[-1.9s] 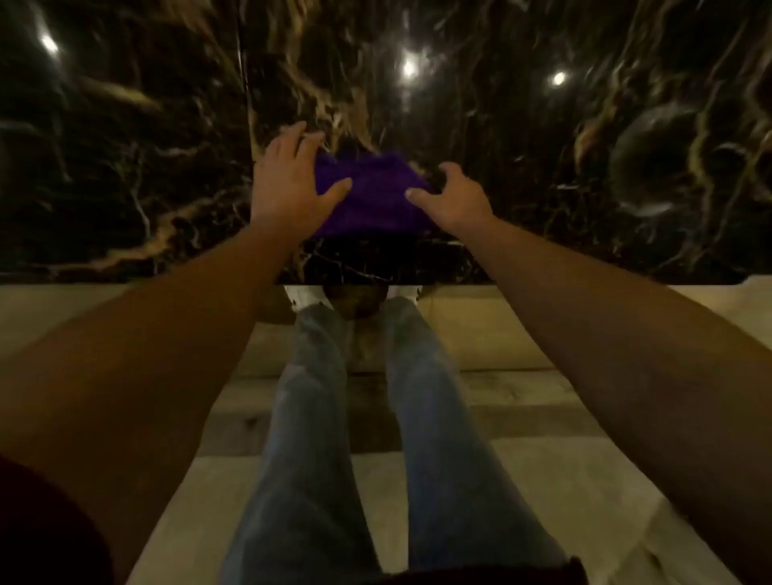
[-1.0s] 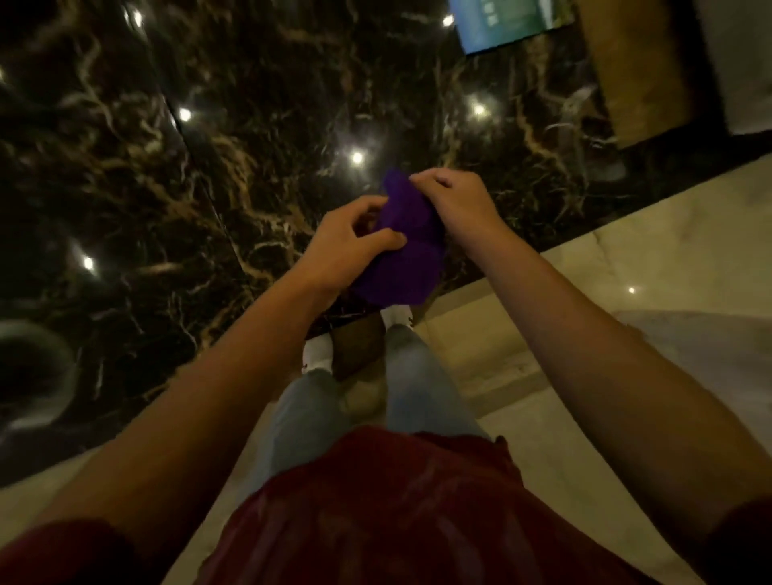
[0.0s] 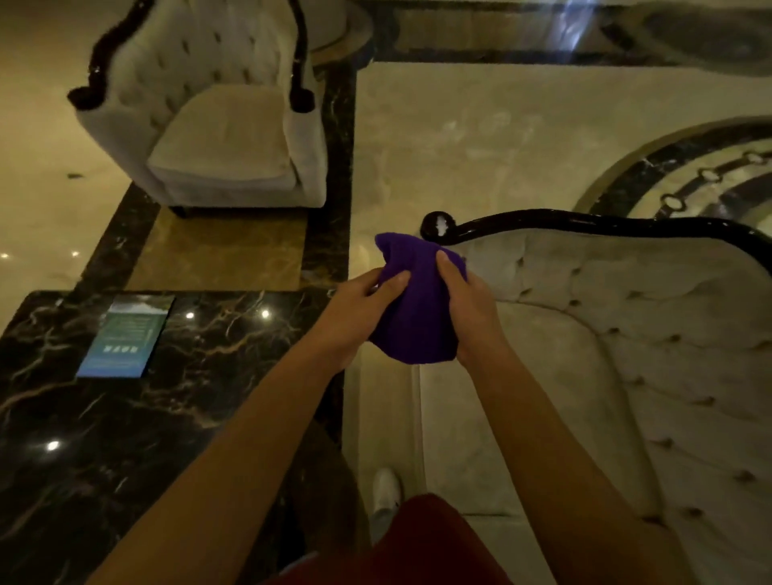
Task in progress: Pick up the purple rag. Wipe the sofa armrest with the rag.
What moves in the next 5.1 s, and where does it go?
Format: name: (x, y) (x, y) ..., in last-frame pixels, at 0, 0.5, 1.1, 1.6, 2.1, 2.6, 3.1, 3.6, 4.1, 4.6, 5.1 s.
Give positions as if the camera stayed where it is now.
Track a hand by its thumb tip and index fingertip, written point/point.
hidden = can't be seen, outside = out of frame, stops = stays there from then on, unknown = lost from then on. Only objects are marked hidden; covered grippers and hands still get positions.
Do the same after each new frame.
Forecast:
purple rag: (419, 300) (470, 247) (455, 200) (438, 215) (485, 218) (452, 223) (471, 220) (506, 214) (565, 217) (580, 218) (565, 214)
left hand: (408, 270)/(414, 266) (474, 236)/(487, 235) (408, 213)/(409, 221) (415, 227)/(420, 241) (420, 217)/(418, 237) (409, 227)/(415, 237) (410, 229)/(414, 236) (448, 225)/(450, 219) (493, 211)/(488, 218) (508, 206)/(503, 218) (520, 201)/(515, 211)
right hand: (438, 254)/(425, 258) (470, 219)/(493, 208) (458, 189)/(470, 182) (423, 208)/(432, 201) (477, 213)/(479, 211) (434, 214)/(441, 209) (455, 216)/(455, 212) (487, 209)/(491, 215) (552, 202)/(555, 212) (571, 205)/(570, 214) (550, 205)/(547, 210)

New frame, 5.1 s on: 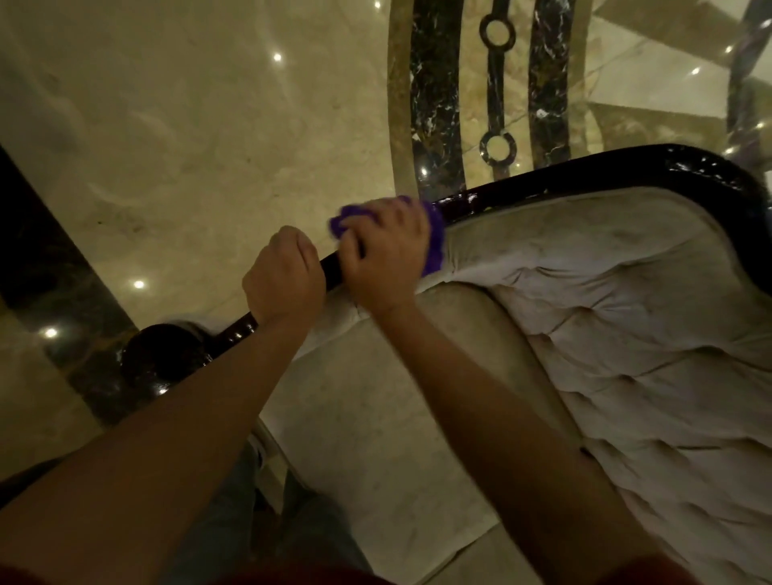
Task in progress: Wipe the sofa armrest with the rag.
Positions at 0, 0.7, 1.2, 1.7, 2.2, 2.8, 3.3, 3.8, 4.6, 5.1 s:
purple rag: (393, 235) (391, 235) (474, 213) (408, 229) (559, 190) (704, 203) outside (741, 215) outside outside
left hand: (296, 235)/(297, 249) (293, 235)/(295, 248) (294, 242)/(296, 258) (308, 242)/(305, 263) (392, 203)/(386, 216) (596, 128)/(567, 147) (599, 124)/(566, 152) (601, 127)/(569, 151) (633, 122)/(574, 136) (547, 189)/(536, 190)
right hand: (358, 229)/(358, 231) (357, 230)/(358, 233) (438, 188)/(440, 190) (368, 224)/(368, 229) (520, 157)/(519, 171) (719, 132)/(700, 147) outside (756, 149)/(748, 163) outside outside

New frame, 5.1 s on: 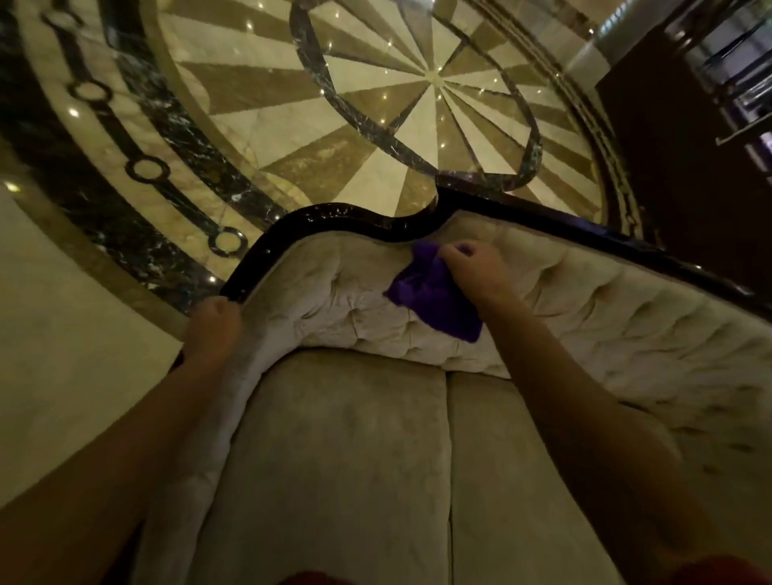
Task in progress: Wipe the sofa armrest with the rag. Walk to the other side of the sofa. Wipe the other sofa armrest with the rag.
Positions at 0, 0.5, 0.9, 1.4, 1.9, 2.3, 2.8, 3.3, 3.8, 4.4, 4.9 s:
purple rag: (435, 291) (544, 553) outside outside outside outside outside outside outside outside outside
left hand: (229, 302)/(230, 300) (550, 488)/(542, 495) outside outside outside outside outside outside outside outside outside
right hand: (439, 250)/(435, 255) (563, 461)/(538, 493) outside outside outside outside outside outside outside outside outside

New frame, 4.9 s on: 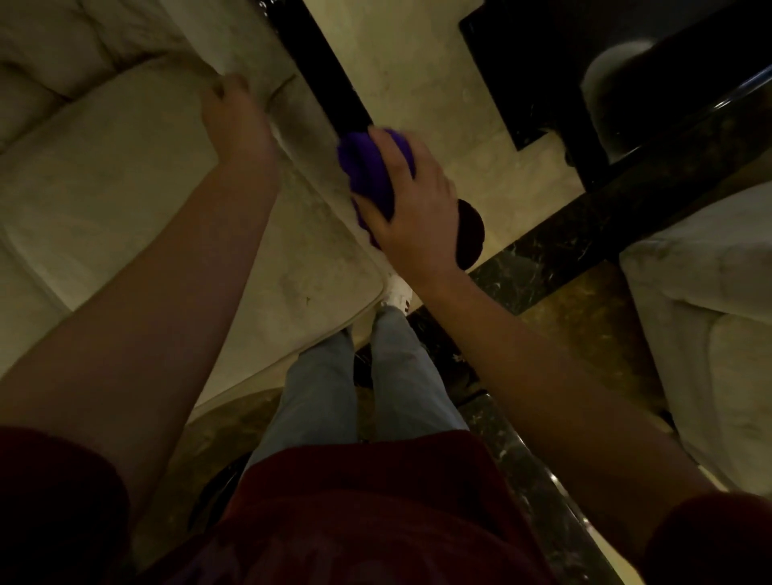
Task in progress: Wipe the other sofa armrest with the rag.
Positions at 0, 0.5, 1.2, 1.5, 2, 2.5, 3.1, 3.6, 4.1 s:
purple rag: (381, 185) (402, 203) outside outside outside outside outside outside hidden
left hand: (240, 93)/(249, 96) (260, 86)/(222, 50) outside outside outside outside unknown
right hand: (354, 191)/(384, 132) (359, 184)/(390, 135) outside outside outside outside unknown

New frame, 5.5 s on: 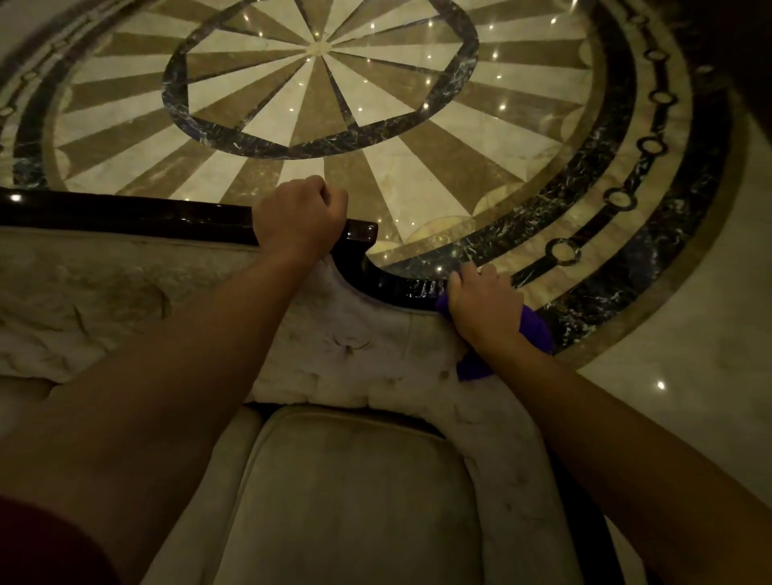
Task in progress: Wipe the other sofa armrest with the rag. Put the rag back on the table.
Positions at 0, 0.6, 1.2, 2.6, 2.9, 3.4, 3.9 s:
purple rag: (503, 330) (570, 555) outside outside outside outside outside
left hand: (329, 186)/(320, 210) (371, 457)/(355, 419) outside unknown
right hand: (457, 277)/(467, 279) (558, 503)/(612, 480) outside outside outside outside outside

